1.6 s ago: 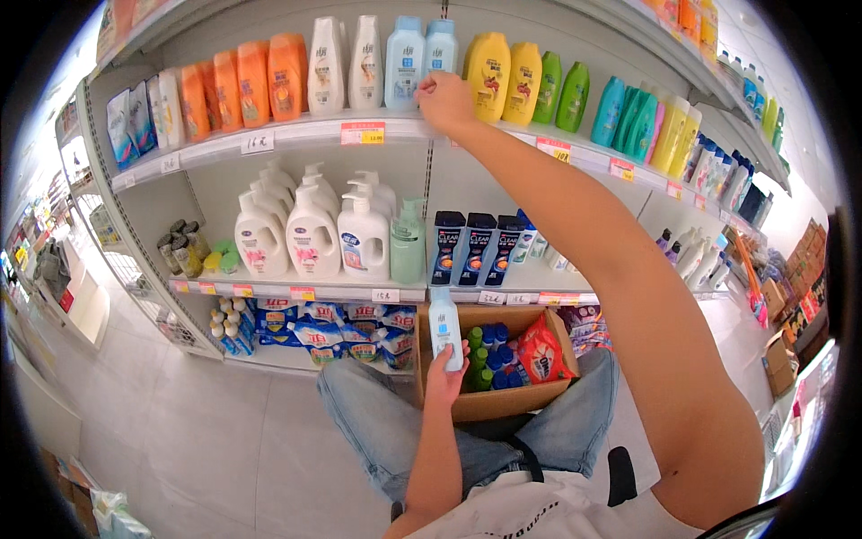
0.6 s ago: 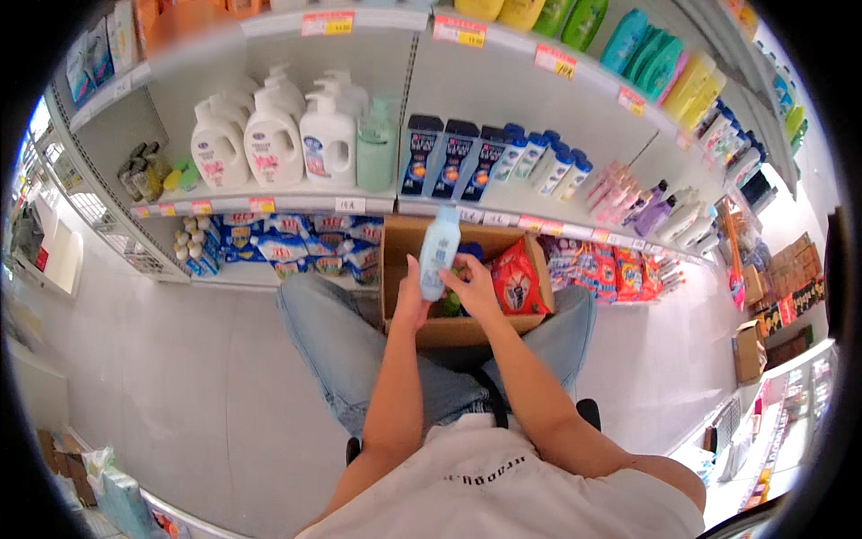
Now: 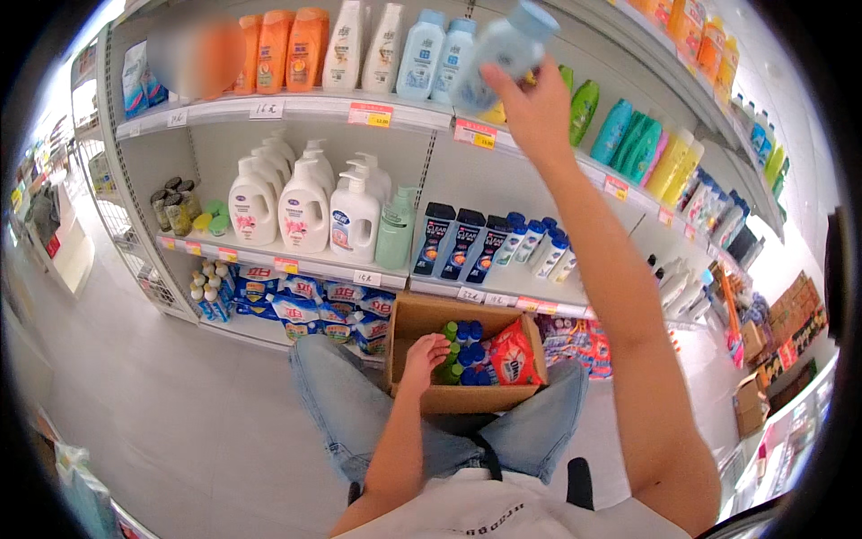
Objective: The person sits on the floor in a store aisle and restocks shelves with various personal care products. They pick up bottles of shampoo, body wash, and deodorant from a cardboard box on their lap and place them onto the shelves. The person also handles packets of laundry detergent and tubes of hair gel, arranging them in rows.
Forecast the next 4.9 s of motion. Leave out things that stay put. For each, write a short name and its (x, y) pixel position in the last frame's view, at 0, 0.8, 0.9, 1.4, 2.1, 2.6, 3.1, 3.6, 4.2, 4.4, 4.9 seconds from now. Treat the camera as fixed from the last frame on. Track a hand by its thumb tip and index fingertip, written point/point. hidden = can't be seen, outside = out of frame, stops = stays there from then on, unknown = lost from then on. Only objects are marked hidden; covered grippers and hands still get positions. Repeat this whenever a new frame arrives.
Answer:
light blue shampoo bottle: (502, 57) (456, 63) stops
green shampoo bottle: (453, 373) (453, 373) (453, 373) (453, 373) (453, 373) (450, 370) (441, 367) (425, 368) (425, 362) (424, 378) (444, 363)
left hand: (434, 337)/(443, 339) (435, 340)/(442, 338) (434, 339)/(441, 338) (433, 337)/(440, 335) (430, 346)/(432, 344) (452, 374)/(439, 361) (441, 374)/(429, 361) (417, 358)/(406, 349) (392, 326)/(401, 318) (391, 335)/(407, 332) (430, 345)/(451, 349)
right hand: (491, 89)/(513, 75) (450, 76)/(471, 70) (449, 81)/(467, 76) (473, 116)/(484, 87) (490, 379)/(490, 374) (478, 379)/(480, 378) (474, 381)/(476, 379) (477, 380)/(478, 379) (477, 373)/(477, 372) (442, 389)/(434, 392) (437, 400)/(441, 382)

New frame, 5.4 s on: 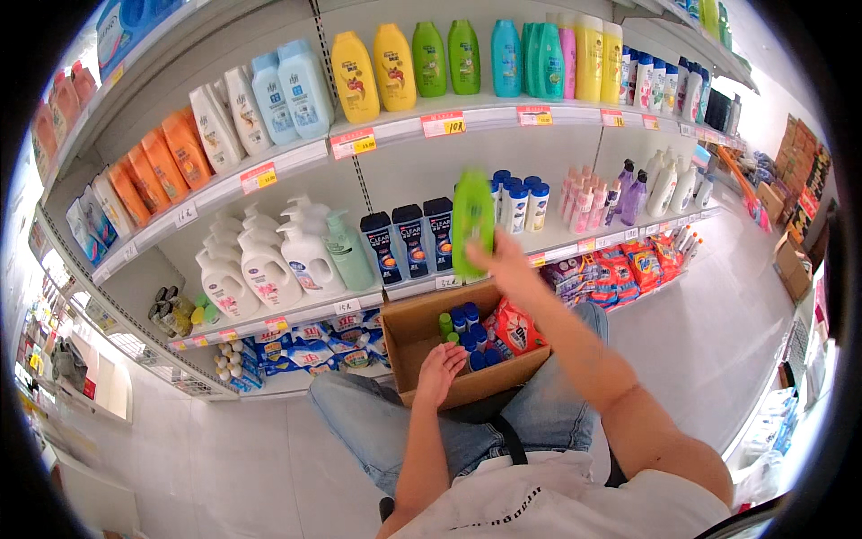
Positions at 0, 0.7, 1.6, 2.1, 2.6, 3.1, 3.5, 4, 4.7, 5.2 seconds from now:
green shampoo bottle: (473, 225) (436, 60) (435, 61) hidden hidden hidden hidden hidden hidden hidden
green shampoo bottle: (453, 338) (453, 338) (453, 338) (453, 338) (454, 341) (450, 346) (445, 338) (415, 342) (409, 344) (405, 347)
green shampoo bottle: (446, 323) (446, 323) (446, 323) (446, 323) (446, 323) (446, 323) (447, 325) (448, 327) (440, 333) (477, 273)
left hand: (439, 346)/(453, 345) (438, 350)/(453, 345) (440, 349)/(454, 344) (434, 348)/(444, 342) (417, 352)/(423, 349) (431, 355)/(426, 344) (462, 361)/(436, 341) (412, 344)/(422, 338) (404, 347)/(411, 337) (393, 351)/(410, 340)
right hand: (466, 251)/(467, 236) (427, 79)/(447, 72) (446, 73)/(460, 68) (461, 245)/(458, 241) (454, 348)/(458, 333) (450, 342)/(451, 331) (443, 317)/(439, 310) (452, 322)/(456, 307) (442, 339)/(445, 328) (478, 257)/(482, 254)

